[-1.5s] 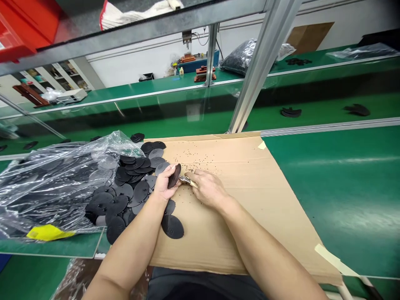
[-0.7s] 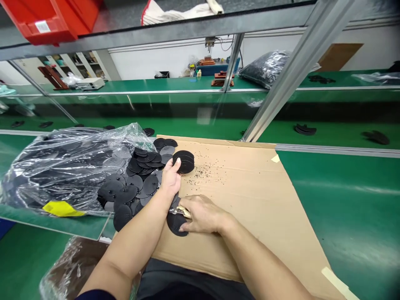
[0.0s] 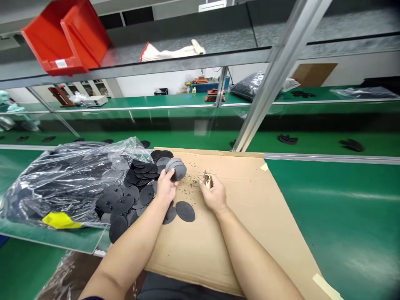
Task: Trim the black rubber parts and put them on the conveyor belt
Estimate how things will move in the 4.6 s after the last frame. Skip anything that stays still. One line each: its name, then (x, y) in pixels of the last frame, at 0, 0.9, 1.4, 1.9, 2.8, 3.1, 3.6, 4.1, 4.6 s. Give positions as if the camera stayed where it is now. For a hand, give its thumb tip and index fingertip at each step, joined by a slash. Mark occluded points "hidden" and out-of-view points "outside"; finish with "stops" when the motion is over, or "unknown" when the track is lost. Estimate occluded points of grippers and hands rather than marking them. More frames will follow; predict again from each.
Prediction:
small cutting pliers: (208, 180) (224, 178) (223, 179) (224, 175) (190, 190) (189, 190) (190, 190) (191, 191) (195, 186)
curved black rubber part: (176, 169) (171, 141) stops
curved black rubber part: (233, 143) (233, 143) (223, 143) (212, 143) (170, 184) stops
left hand: (176, 169)/(172, 168) (206, 160)/(205, 155) unknown
right hand: (201, 181)/(203, 178) (217, 175)/(219, 173) (217, 175)/(220, 173) (218, 172)/(220, 170) (190, 192)/(187, 183) (191, 192)/(186, 184) (190, 193)/(185, 186) (193, 193)/(186, 186) (194, 190)/(189, 185)

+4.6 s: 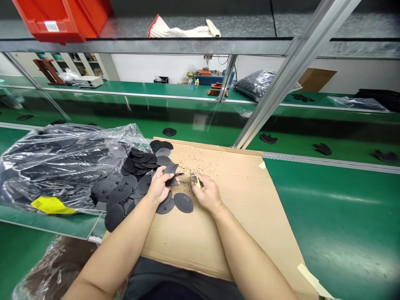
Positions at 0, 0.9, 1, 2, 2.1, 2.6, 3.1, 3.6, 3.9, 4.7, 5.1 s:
small cutting pliers: (196, 179) (198, 178) (195, 180) (182, 187) (182, 188) (183, 190) (185, 187) (185, 192) (208, 175) (204, 178) (200, 180)
curved black rubber part: (172, 174) (176, 174) (174, 174) (172, 181) (173, 181) (175, 183) (175, 180) (174, 167) (175, 169) (183, 180) (185, 180)
flat black oval disc: (183, 203) (183, 203) (183, 203) (183, 203) (183, 203) (183, 203) (181, 198) (181, 200) (192, 177) (185, 177) (185, 177)
left hand: (176, 172)/(169, 168) (174, 170)/(171, 166) (173, 168)/(172, 163) (177, 173)/(177, 170) (177, 173)/(178, 171) (179, 174)/(178, 172) (178, 170)/(177, 168) (174, 168)/(172, 165) (177, 169)/(173, 167) (187, 180)/(186, 173) (188, 181)/(186, 175)
right hand: (194, 183)/(190, 178) (195, 180)/(191, 175) (193, 183)/(190, 175) (186, 192)/(181, 184) (186, 193)/(180, 186) (190, 195)/(182, 190) (190, 190)/(186, 188) (184, 198)/(184, 191) (195, 177)/(197, 175) (192, 179)/(194, 173) (189, 181)/(192, 183)

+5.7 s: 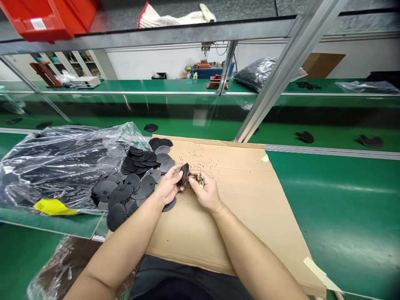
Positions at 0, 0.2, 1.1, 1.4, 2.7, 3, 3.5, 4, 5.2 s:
small cutting pliers: (201, 179) (200, 181) (215, 170) (216, 171) (219, 166) (214, 164) (193, 176) stops
curved black rubber part: (183, 174) (185, 175) (178, 144) (192, 133) hidden (177, 132) stops
curved black rubber part: (256, 131) (256, 131) (256, 131) (256, 131) (217, 124) (178, 170) (170, 173) (171, 174) (176, 169)
left hand: (184, 172)/(183, 166) (185, 174)/(187, 169) (182, 145)/(176, 136) (198, 128)/(193, 118) (216, 120)/(212, 121) (183, 163)/(178, 162) (176, 169)/(173, 169) (177, 171)/(174, 170) (175, 167)/(173, 163)
right hand: (191, 179)/(188, 174) (191, 180)/(189, 177) (209, 167)/(207, 166) (212, 166)/(211, 166) (209, 162)/(218, 160) (207, 164)/(210, 158) (190, 180)/(189, 168) stops

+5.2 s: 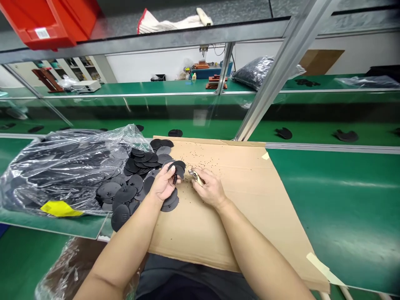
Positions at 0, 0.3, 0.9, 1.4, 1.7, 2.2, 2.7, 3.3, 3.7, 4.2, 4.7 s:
small cutting pliers: (196, 177) (189, 182) (187, 183) (187, 183) (187, 183) (187, 188) (169, 204) (201, 175) (206, 177) stops
curved black rubber part: (177, 169) (177, 174) (177, 177) (179, 177) (178, 178) (171, 164) (164, 162) (170, 163) (179, 170) (183, 175) (184, 176)
flat black oval disc: (169, 199) (169, 199) (169, 199) (169, 199) (169, 199) (169, 199) (168, 206) (188, 176) stops
left hand: (176, 167)/(175, 163) (177, 167)/(177, 165) (179, 169)/(178, 165) (179, 169)/(179, 164) (179, 169)/(179, 164) (171, 163)/(169, 159) (169, 163)/(165, 160) (177, 165)/(175, 163) (187, 174)/(183, 165) (190, 178)/(187, 168) (191, 180)/(188, 169)
right hand: (194, 180)/(190, 170) (190, 184)/(185, 177) (188, 187)/(184, 179) (191, 187)/(185, 183) (191, 188)/(185, 183) (188, 190)/(181, 187) (172, 205)/(164, 199) (192, 176)/(192, 172) (197, 170)/(196, 171) (196, 173)/(199, 170) (196, 173)/(199, 171)

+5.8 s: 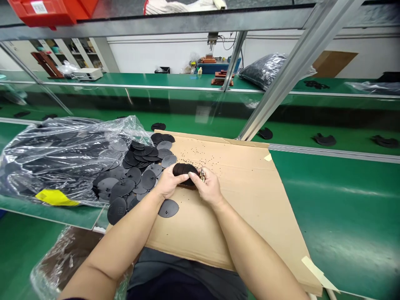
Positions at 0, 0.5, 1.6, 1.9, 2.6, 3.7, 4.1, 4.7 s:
small cutting pliers: (202, 175) (199, 180) (206, 181) (205, 181) (212, 176) (210, 178) (209, 179) (215, 173)
curved black rubber part: (185, 174) (185, 173) (184, 175) (184, 176) (176, 140) (177, 129) stops
curved black rubber part: (265, 133) (265, 133) (265, 133) (265, 133) (265, 133) (282, 128) (275, 134) (234, 166)
left hand: (189, 175)/(187, 167) (186, 170)/(188, 166) (183, 175)/(180, 175) (183, 177)/(182, 177) (185, 141)/(182, 138) (254, 135)/(250, 128) unknown
right hand: (191, 174)/(195, 178) (191, 177)/(187, 175) (197, 174)/(196, 170) (197, 175)/(197, 170) (207, 165)/(204, 164) (220, 158)/(207, 158) (206, 166)/(204, 167) (205, 169)/(207, 162)

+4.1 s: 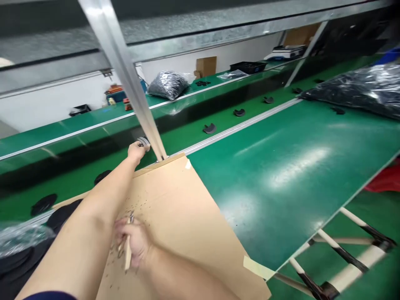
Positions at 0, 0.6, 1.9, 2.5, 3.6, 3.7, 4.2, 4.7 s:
small cutting pliers: (128, 239) (119, 238) (104, 246) (109, 243) (112, 240) (110, 244) (108, 254) (106, 257)
curved black rubber part: (147, 166) outside outside outside outside outside outside outside
right hand: (116, 228)/(119, 226) (100, 247)/(108, 228) (104, 254)/(98, 236) (117, 245)/(102, 235) (114, 248)/(104, 233) (114, 250)/(103, 237) (112, 262)/(97, 251) (114, 263)/(95, 255)

